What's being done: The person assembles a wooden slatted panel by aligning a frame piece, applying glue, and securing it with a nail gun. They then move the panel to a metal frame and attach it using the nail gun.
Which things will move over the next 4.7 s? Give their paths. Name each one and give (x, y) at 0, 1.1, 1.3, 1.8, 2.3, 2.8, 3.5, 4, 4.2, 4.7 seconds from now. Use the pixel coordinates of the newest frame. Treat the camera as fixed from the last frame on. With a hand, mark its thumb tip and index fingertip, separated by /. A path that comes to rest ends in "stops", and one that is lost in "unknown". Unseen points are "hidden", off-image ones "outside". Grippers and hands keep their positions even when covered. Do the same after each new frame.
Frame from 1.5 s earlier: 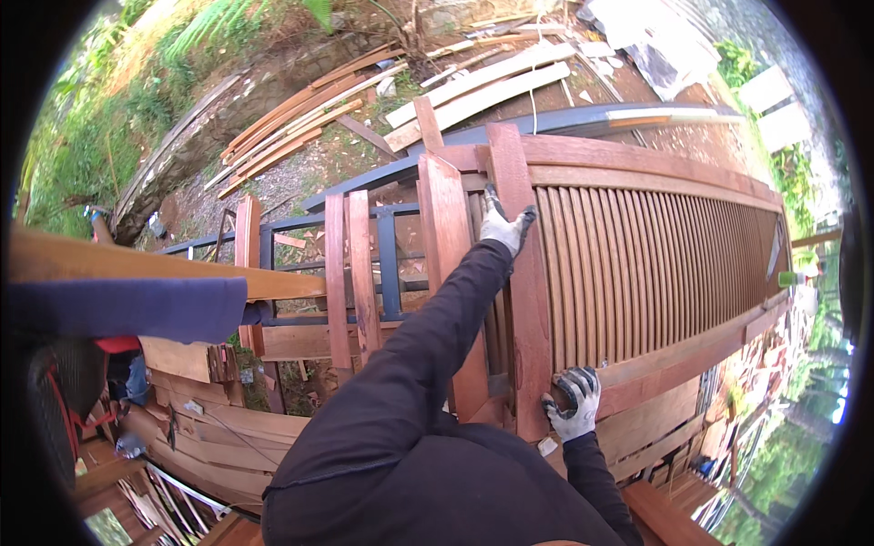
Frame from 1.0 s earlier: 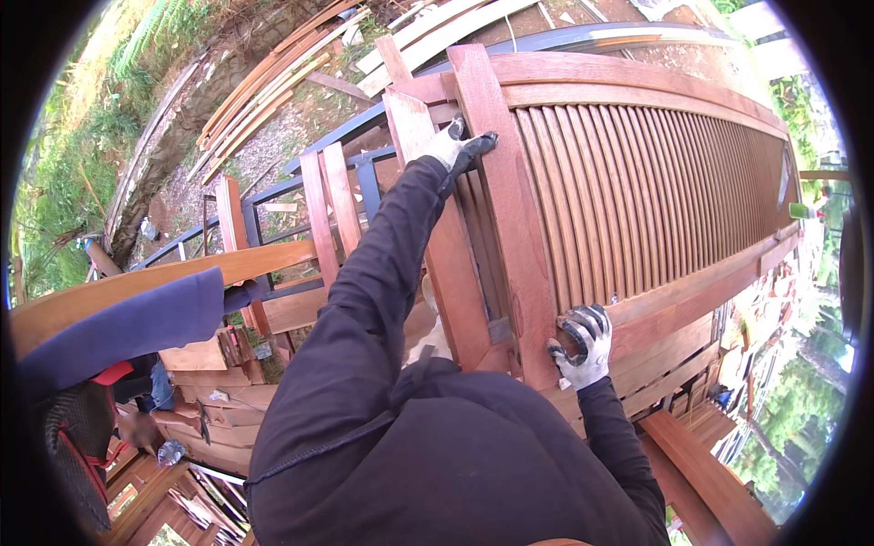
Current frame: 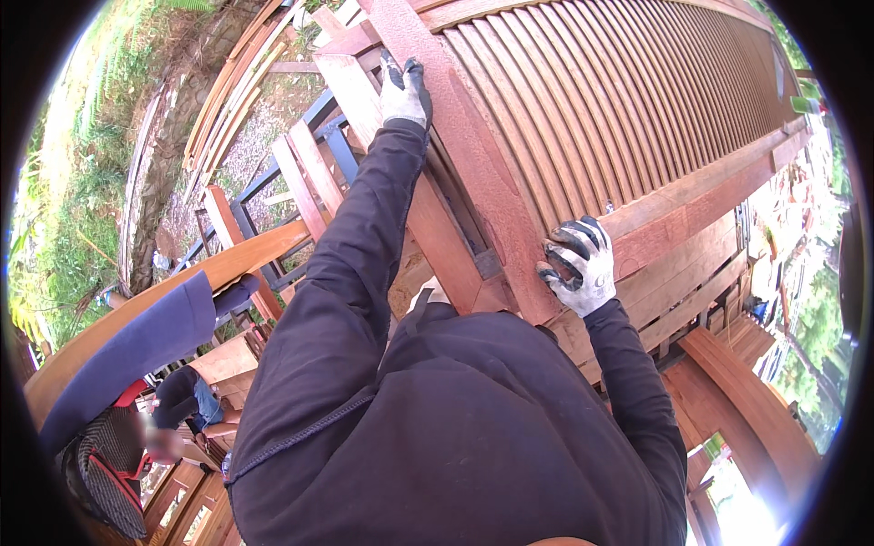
reddish wooden frame piece: (471, 147) (458, 145) (470, 139) (478, 134) (479, 133) (479, 131) (475, 145) stops
left hand: (413, 64)/(386, 56) (418, 64)/(386, 61) (443, 83)/(395, 81) (497, 112)/(414, 106) (500, 111)/(418, 106) (498, 112)/(417, 104) (530, 179)/(439, 151) (530, 183)/(442, 156) stops
right hand: (545, 267)/(551, 249) (540, 262)/(548, 244) (540, 254)/(546, 241) (543, 241)/(548, 223) (547, 238)/(548, 219) (547, 240)/(549, 222) (544, 241)/(549, 223) stops

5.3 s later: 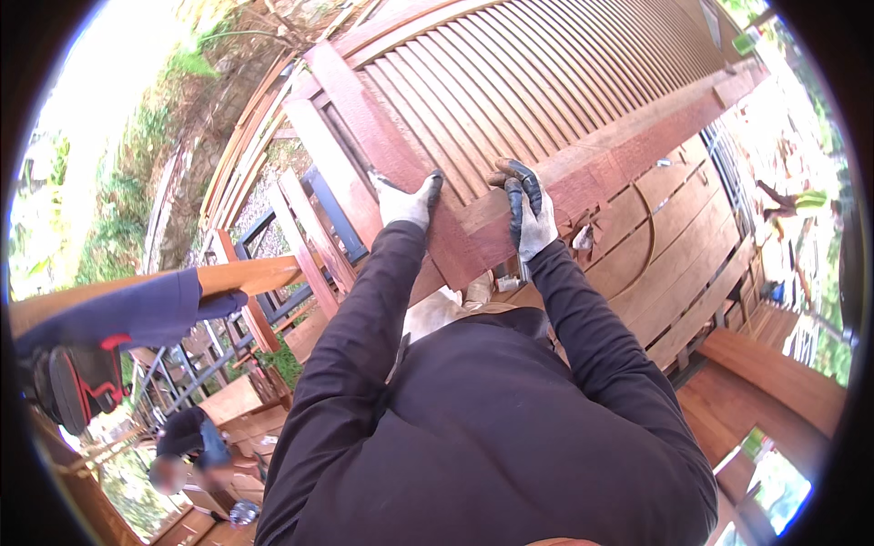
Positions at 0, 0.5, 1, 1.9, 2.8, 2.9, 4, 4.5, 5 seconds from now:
reddish wooden frame piece: (396, 157) (389, 165) (385, 158) (399, 144) (402, 136) (402, 136) (388, 172) (388, 167) (392, 157)
left hand: (439, 176)/(371, 174) (429, 185)/(365, 181) (434, 188)/(367, 184) (447, 178)/(390, 174) (462, 227)/(437, 206) (461, 228)/(436, 206) (471, 315)/(476, 293) (465, 308)/(470, 291) (437, 257)/(453, 260)
right hand: (513, 183)/(504, 167) (503, 200)/(504, 173) (486, 213)/(489, 182) (487, 207)/(485, 183) (508, 224)/(500, 204) (509, 226)/(500, 205) (499, 214)/(491, 197) (478, 215)/(477, 198) (472, 215)/(470, 199)

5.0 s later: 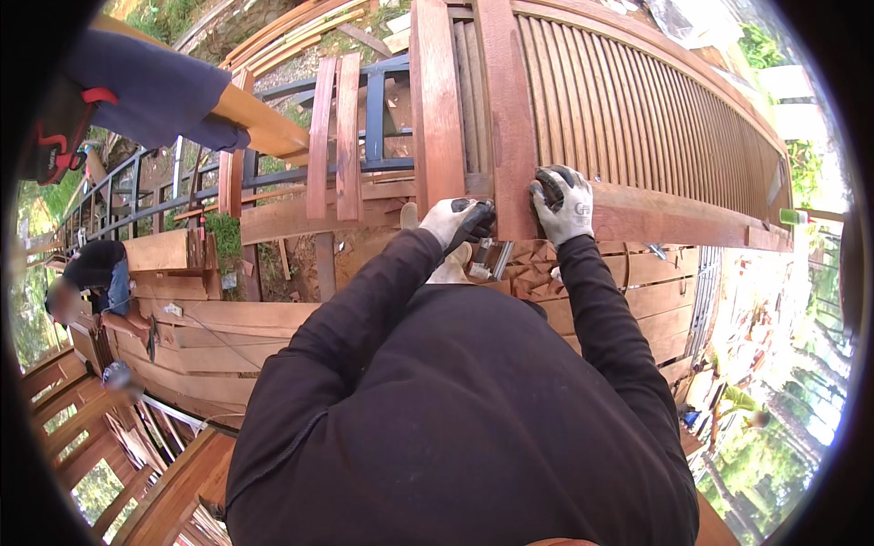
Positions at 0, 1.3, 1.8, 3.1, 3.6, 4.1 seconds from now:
dark green pencil: hidden hidden hidden hidden (611, 206) (518, 268)
left hand: (484, 204)/(490, 215) (491, 213)/(491, 213) (492, 211)/(489, 218) (342, 326)/(344, 333) (381, 181)/(377, 163) (545, 135)/(546, 123)
right hand: (536, 188)/(542, 174) (526, 185)/(532, 173) (525, 186)/(533, 173) (693, 342)/(725, 294) (590, 243)/(582, 206) (511, 293)/(518, 270)

